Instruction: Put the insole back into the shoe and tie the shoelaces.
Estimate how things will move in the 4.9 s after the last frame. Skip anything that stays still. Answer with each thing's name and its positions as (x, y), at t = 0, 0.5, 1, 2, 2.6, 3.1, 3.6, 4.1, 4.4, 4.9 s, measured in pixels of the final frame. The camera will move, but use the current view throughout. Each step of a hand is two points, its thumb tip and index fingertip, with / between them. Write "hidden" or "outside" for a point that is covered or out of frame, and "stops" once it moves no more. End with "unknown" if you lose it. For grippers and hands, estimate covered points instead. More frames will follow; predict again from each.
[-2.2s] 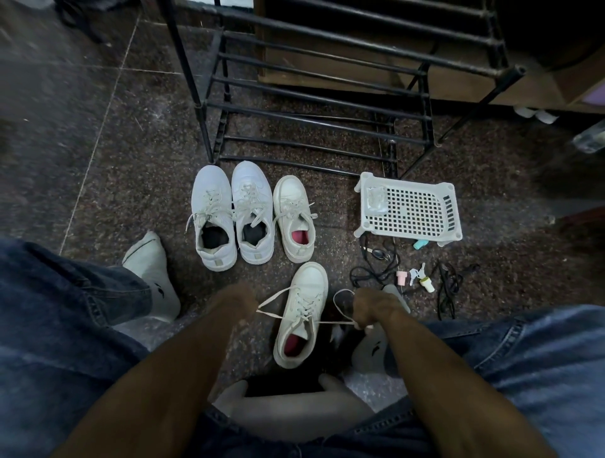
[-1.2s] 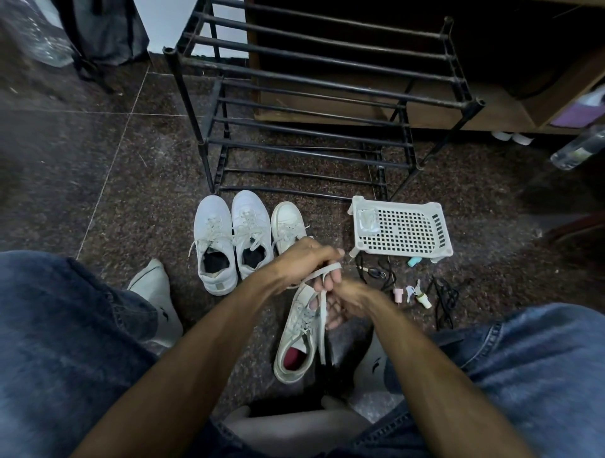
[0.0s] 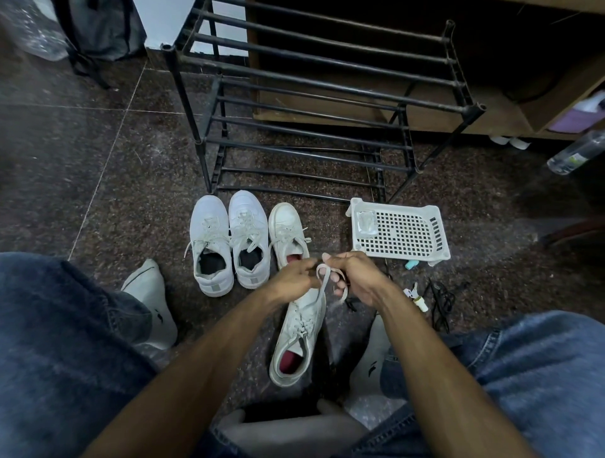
cream sneaker with pink insole: (298, 335) (299, 333) (298, 335) (298, 330) (300, 329) (298, 329) (300, 324) (297, 312) (296, 332) (296, 332)
left hand: (323, 284)/(334, 268) (312, 268)/(318, 266) (317, 275)/(321, 272) (289, 330)/(297, 318) (296, 323)/(298, 323) (275, 322)/(271, 333) (295, 308)/(298, 301) (320, 333)/(320, 332) (305, 313)/(311, 320) (298, 316)/(309, 320)
right hand: (320, 256)/(316, 269) (323, 271)/(318, 282) (323, 268)/(321, 279) (315, 328)/(315, 324) (317, 329)/(312, 331) (332, 341)/(332, 351) (325, 293)/(326, 298) (325, 286)/(320, 287) (316, 321)/(307, 309) (319, 340)/(300, 331)

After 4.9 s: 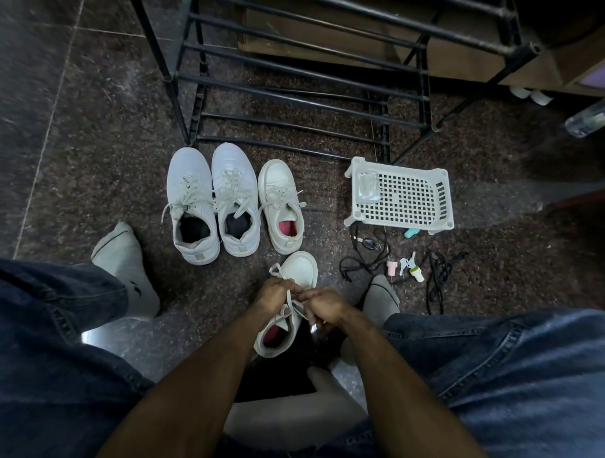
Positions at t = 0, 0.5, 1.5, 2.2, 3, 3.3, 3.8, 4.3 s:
cream sneaker with pink insole: (288, 307) (285, 308) (288, 296) (289, 298) (287, 304) (287, 304) (297, 290) (328, 249)
left hand: (291, 288)/(302, 295) (299, 290)/(296, 295) (284, 305)/(286, 303) (279, 307)/(287, 305) (263, 307)/(259, 315) (263, 308)/(268, 310) (263, 275)/(269, 274) (294, 257)/(296, 226)
right hand: (313, 317)/(293, 307) (301, 310)/(294, 314) (288, 311)/(286, 312) (295, 309)/(289, 308) (305, 305)/(314, 301) (308, 305)/(313, 294) (272, 331)/(278, 317) (326, 286)/(324, 278)

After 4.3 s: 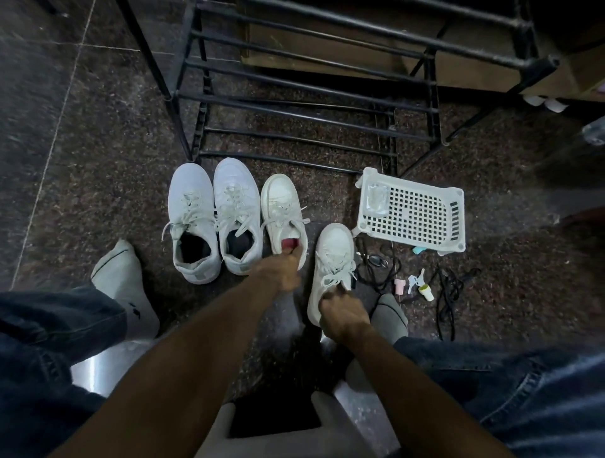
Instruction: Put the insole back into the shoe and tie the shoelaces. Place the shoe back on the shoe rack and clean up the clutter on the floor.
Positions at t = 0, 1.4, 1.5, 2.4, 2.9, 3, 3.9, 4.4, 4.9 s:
cream sneaker with pink insole: (333, 269) (425, 231) (473, 200) outside outside outside outside outside outside
cream sneaker with pink insole: (285, 217) (336, 219) (358, 187) outside outside outside outside stops
white sneaker with dark insole: (193, 223) (193, 223) (193, 223) hidden hidden hidden (194, 221) (219, 242) (244, 182)
white sneaker with dark insole: (237, 215) (237, 215) (237, 215) (237, 215) (237, 215) (237, 215) (242, 215) (262, 228) (336, 170)
left hand: (298, 277)/(300, 244) (389, 216)/(355, 205) (439, 179)/(386, 173) outside outside outside (208, 276)/(203, 255) (236, 255)/(230, 234) (251, 199)/(263, 178)
right hand: (331, 310)/(328, 300) (431, 217)/(436, 218) (499, 177)/(490, 172) outside outside outside (240, 274)/(234, 254) (275, 249)/(262, 235) (336, 161)/(320, 162)

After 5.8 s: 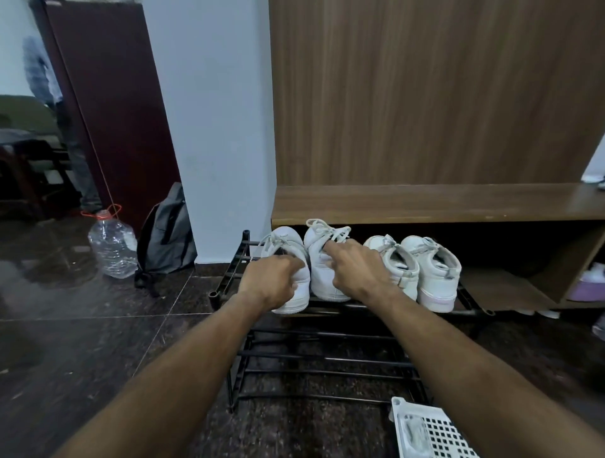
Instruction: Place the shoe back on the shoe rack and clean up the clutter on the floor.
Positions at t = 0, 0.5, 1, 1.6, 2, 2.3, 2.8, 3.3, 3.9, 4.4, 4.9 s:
white sneaker with dark insole: (286, 267) (287, 267) (277, 300) stops
white sneaker with dark insole: (327, 262) (327, 267) (336, 306) stops
white perforated plastic basket: (430, 432) (430, 432) (430, 432) (430, 432) (430, 432) (457, 446) (409, 445) (403, 446) stops
left hand: (292, 279)/(297, 270) (295, 286)/(302, 266) (319, 319)/(323, 283) outside outside outside/(388, 448) outside outside outside outside outside
right hand: (339, 264)/(330, 254) (340, 281)/(330, 268) (388, 346)/(377, 314) outside outside outside outside outside outside outside outside

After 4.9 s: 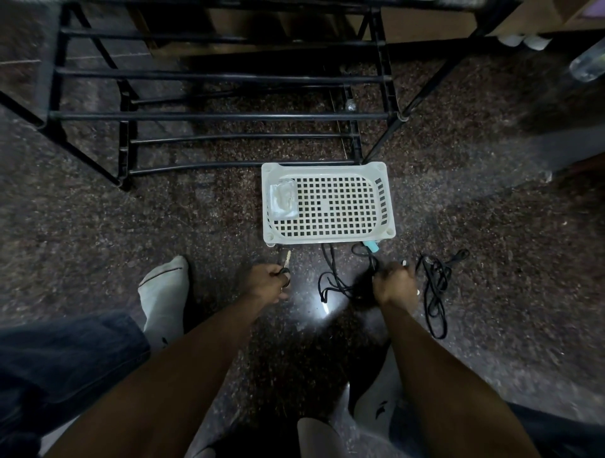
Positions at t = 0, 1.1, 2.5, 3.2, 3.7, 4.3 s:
key with black head: (285, 267) (289, 244) (284, 228) stops
bunch of silver keys: (404, 266) (352, 245) (309, 234) stops
black cord: (344, 277) (344, 277) (344, 277) (315, 354) outside outside
left hand: (287, 272)/(288, 274) (293, 246)/(295, 241) (281, 257)/(287, 234) (291, 305)/(305, 279) (299, 267)/(304, 274) (275, 187)/(279, 196)
right hand: (380, 276)/(386, 274) (356, 236)/(359, 234) (324, 243)/(312, 231) (320, 311)/(318, 310) (357, 288)/(352, 283) (377, 248)/(390, 260)

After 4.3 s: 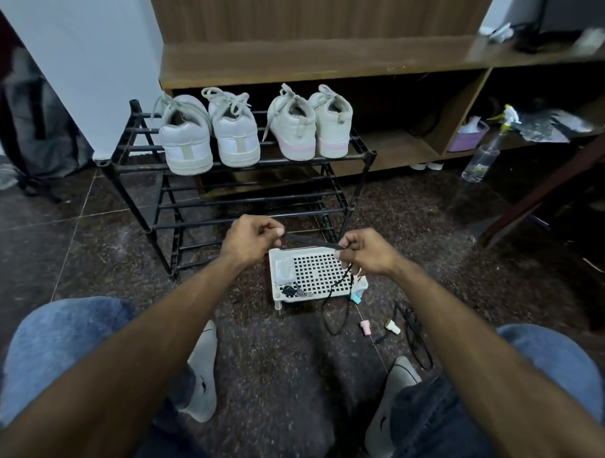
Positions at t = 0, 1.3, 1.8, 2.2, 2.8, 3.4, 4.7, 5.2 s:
black cord: (336, 279) (329, 273) (311, 272) (310, 295) (313, 290) (309, 304) (307, 309) (296, 313)
left hand: (282, 229)/(284, 231) (296, 247)/(305, 235) (292, 250)/(299, 248) (307, 254)/(312, 248) (291, 247)/(296, 246) (296, 245)/(294, 232) (290, 263)/(291, 256) (299, 261)/(304, 258)
right hand: (335, 254)/(341, 257) (350, 282)/(345, 277) (317, 268)/(320, 277) (309, 257)/(304, 264) (341, 273)/(338, 278) (305, 252)/(306, 263) (312, 276)/(318, 287) (293, 271)/(303, 277)

